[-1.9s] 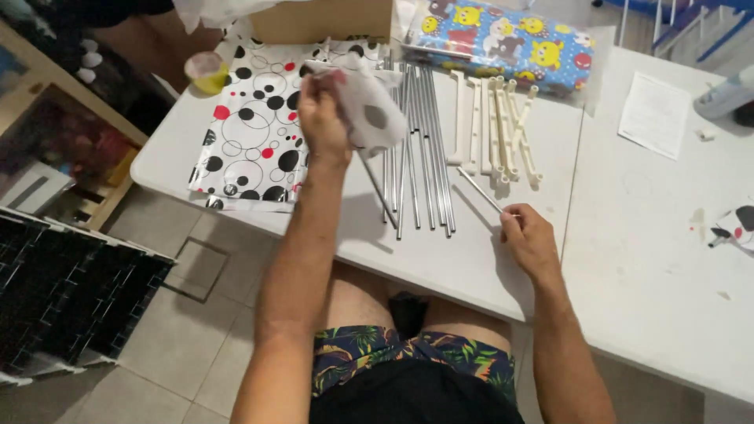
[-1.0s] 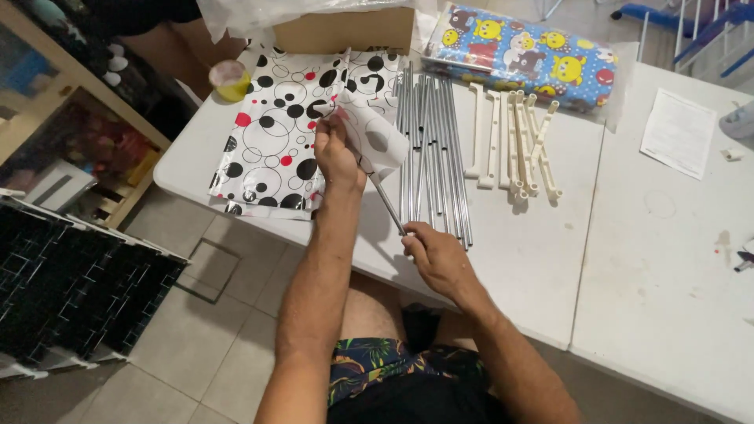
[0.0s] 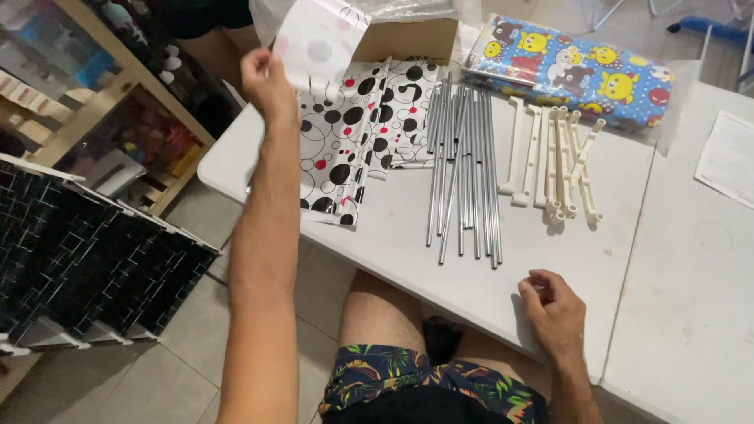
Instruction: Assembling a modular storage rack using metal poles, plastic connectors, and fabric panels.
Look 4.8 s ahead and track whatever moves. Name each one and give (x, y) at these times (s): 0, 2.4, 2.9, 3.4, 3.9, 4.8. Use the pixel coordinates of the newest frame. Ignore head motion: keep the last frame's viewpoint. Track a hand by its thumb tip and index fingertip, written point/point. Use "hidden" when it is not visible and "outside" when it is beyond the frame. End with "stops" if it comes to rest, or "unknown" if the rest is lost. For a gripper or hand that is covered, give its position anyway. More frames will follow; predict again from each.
small dotted fabric panel: (318, 47) (324, 140) stops
small dotted fabric panel: hidden hidden (650, 184) (558, 173) (576, 185) (574, 174)
short metal pole: hidden hidden hidden (502, 142) (497, 160) (540, 85)
short metal pole: hidden hidden (647, 232) (559, 212) (580, 227) hidden
left hand: (274, 58)/(269, 51) (451, 250)/(448, 231) (449, 250)/(449, 230) (490, 221)/(477, 187) (526, 190)/(526, 184) (548, 129)/(546, 115)

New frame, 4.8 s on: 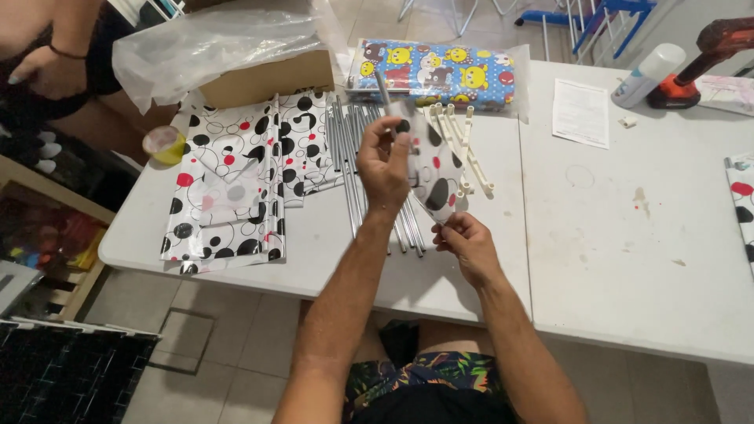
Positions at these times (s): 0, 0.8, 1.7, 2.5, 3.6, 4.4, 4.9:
small dotted fabric panel: (434, 165) (419, 258) (222, 142) (231, 178) stops
large dotted fabric panel: (742, 206) hidden hidden hidden outside (512, 152) (430, 137)
short metal pole: (386, 100) (509, 179) (533, 212) (399, 196) hidden hidden hidden
short metal pole: hidden (462, 210) (461, 233) (393, 199) hidden hidden hidden
pair of long metal poles: hidden hidden hidden hidden hidden (478, 161) (385, 106)
left hand: (406, 134)/(400, 123) (436, 216)/(445, 208) (238, 162)/(240, 171) (349, 249)/(354, 240) (400, 258)/(397, 241) (433, 193)/(426, 170) (392, 124)/(403, 111)
right hand: (443, 231)/(443, 220) (485, 202)/(478, 206) (503, 228)/(500, 231) (398, 212)/(406, 189) outside (621, 219)/(613, 212) (483, 225)/(491, 211)

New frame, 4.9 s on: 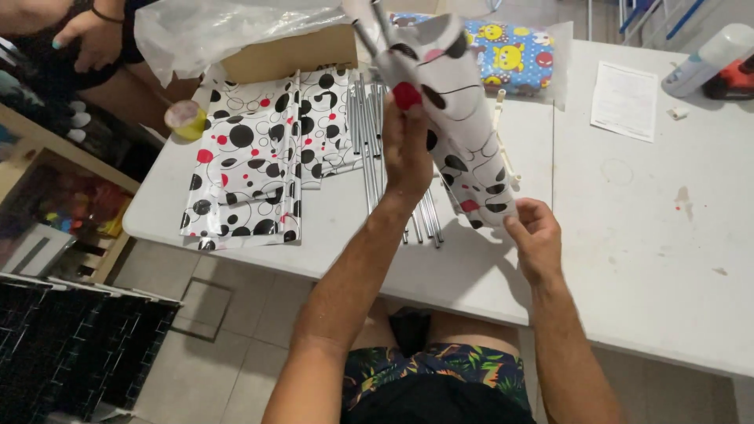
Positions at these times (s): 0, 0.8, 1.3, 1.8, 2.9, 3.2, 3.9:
large dotted fabric panel: (454, 124) (586, 105) (649, 78) (689, 178) (529, 217) (525, 210) (536, 196)
pair of long metal poles: (406, 88) (521, 115) (559, 127) (355, 155) (368, 156) hidden hidden
left hand: (413, 110)/(426, 96) (508, 188)/(487, 131) (488, 197)/(494, 201) (339, 232)/(347, 233) (362, 201)/(365, 202) (355, 202)/(362, 210) (355, 206)/(361, 216)
right hand: (503, 219)/(513, 204) (596, 70)/(593, 79) outside outside (591, 172)/(590, 168) (587, 170)/(586, 161) (587, 168)/(585, 160)

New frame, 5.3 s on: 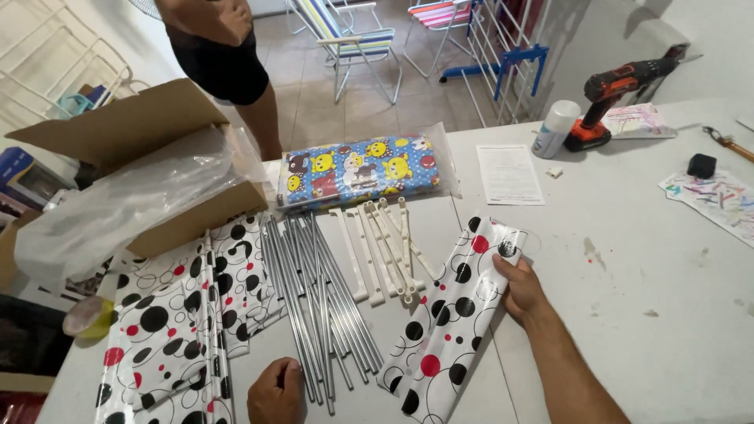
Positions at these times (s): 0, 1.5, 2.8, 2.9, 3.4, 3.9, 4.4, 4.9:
large dotted fabric panel: (454, 320) (443, 320) (445, 321) (453, 321) outside outside (446, 381) (446, 319)
left hand: (292, 362)/(300, 365) (286, 366)/(295, 365) (283, 363)/(294, 364) (283, 364)/(295, 364) outside/(368, 410) outside (189, 387)/(167, 353) (172, 388)/(165, 374)
right hand: (492, 257)/(490, 246) (492, 257)/(486, 246) (501, 260)/(496, 248) (508, 260)/(501, 243) (495, 369)/(459, 349) outside/(401, 373) (528, 334)/(540, 309) (561, 333)/(569, 311)

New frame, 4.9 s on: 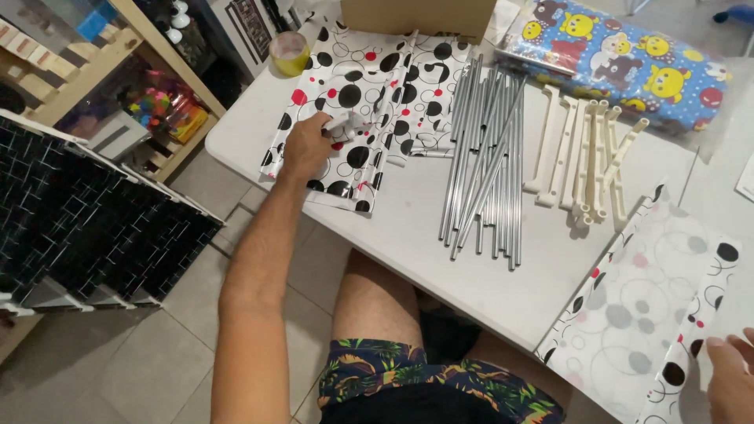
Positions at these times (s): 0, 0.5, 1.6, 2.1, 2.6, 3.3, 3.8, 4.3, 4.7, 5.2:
small dotted fabric panel: (344, 112) (346, 118) (624, 339) (638, 297) (644, 313) stops
stack of large dotted fabric panels: (342, 174) (342, 174) (342, 174) (342, 174) (331, 111) (401, 210) (697, 270) outside (741, 358) (737, 361)
left hand: (333, 148)/(334, 133) (337, 172)/(345, 141) (478, 286)/(473, 248) (368, 190)/(346, 155) (342, 151)/(349, 119) (414, 294)/(437, 264) (500, 403)/(509, 386) (541, 335)/(549, 308) (542, 316)/(546, 309) (592, 338)/(579, 331)
right hand: (717, 342)/(740, 332) (705, 351)/(739, 329) (666, 327)/(676, 309) (666, 308)/(708, 301) (717, 347)/outside (422, 223)/(435, 214) outside outside outside outside

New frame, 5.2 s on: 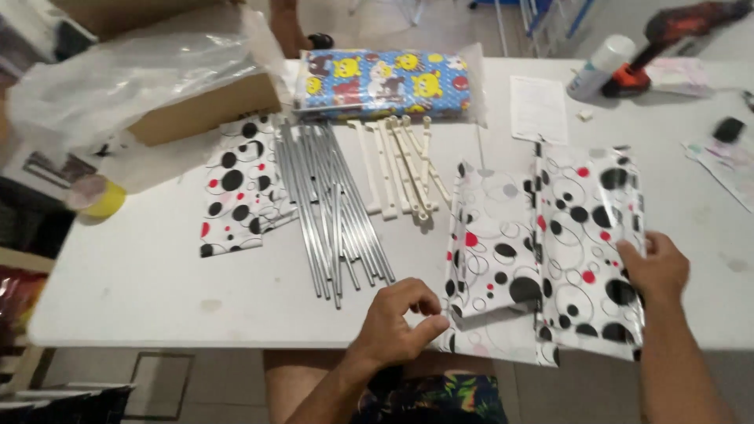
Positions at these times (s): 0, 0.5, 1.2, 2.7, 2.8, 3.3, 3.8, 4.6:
small dotted fabric panel: hidden hidden (486, 289) hidden hidden (270, 305) (202, 275) hidden
small dotted fabric panel: (500, 269) (491, 262) (570, 290) (492, 311) (490, 308) (286, 291) (196, 259) (175, 242)
stack of small dotted fabric panels: (242, 186) (242, 186) (242, 186) (242, 186) (242, 186) (242, 186) (242, 186) (253, 170)
left hand: (446, 319)/(438, 318) (457, 307)/(469, 282) (482, 382)/(477, 328) (486, 261)/(489, 258) (483, 262)/(485, 266) (227, 268)/(241, 250) (194, 190)/(178, 169) (247, 156)/(225, 151)
right hand: (621, 243)/(643, 238) (509, 269)/(525, 253) (605, 293)/(626, 269) (494, 326)/(521, 288) (490, 323)/(527, 287) (442, 320)/(455, 280) (442, 318)/(454, 303) (438, 317)/(460, 331)

